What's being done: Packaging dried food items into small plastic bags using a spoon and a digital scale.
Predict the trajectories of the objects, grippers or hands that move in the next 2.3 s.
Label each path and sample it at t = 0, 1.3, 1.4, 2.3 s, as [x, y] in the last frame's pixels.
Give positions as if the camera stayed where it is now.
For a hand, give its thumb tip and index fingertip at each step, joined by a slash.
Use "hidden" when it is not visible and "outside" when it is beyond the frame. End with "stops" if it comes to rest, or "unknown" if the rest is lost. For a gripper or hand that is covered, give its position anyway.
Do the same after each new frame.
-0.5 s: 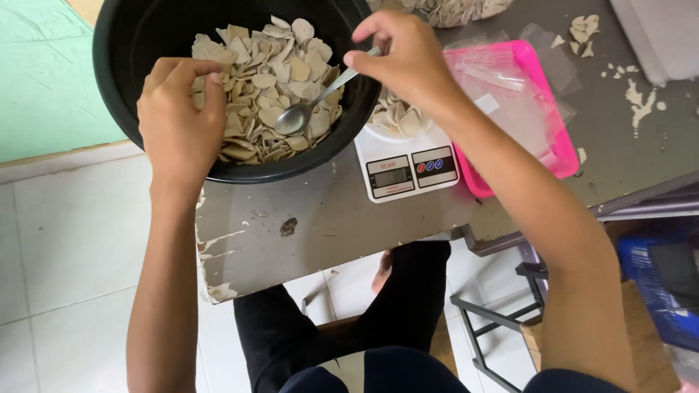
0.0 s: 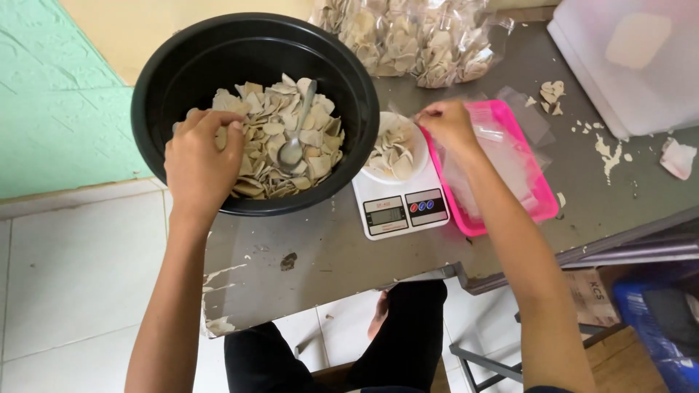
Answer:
small clear plastic bag of dried chips: [393, 150] [417, 218] [414, 218] [408, 61]
left hand: [233, 125]/[240, 125] [426, 249]/[408, 202] [420, 253]/[405, 205] [367, 249]/[371, 231]
right hand: [418, 118]/[418, 116] [477, 173]/[463, 165] [442, 210]/[438, 191] [427, 52]/[425, 52]

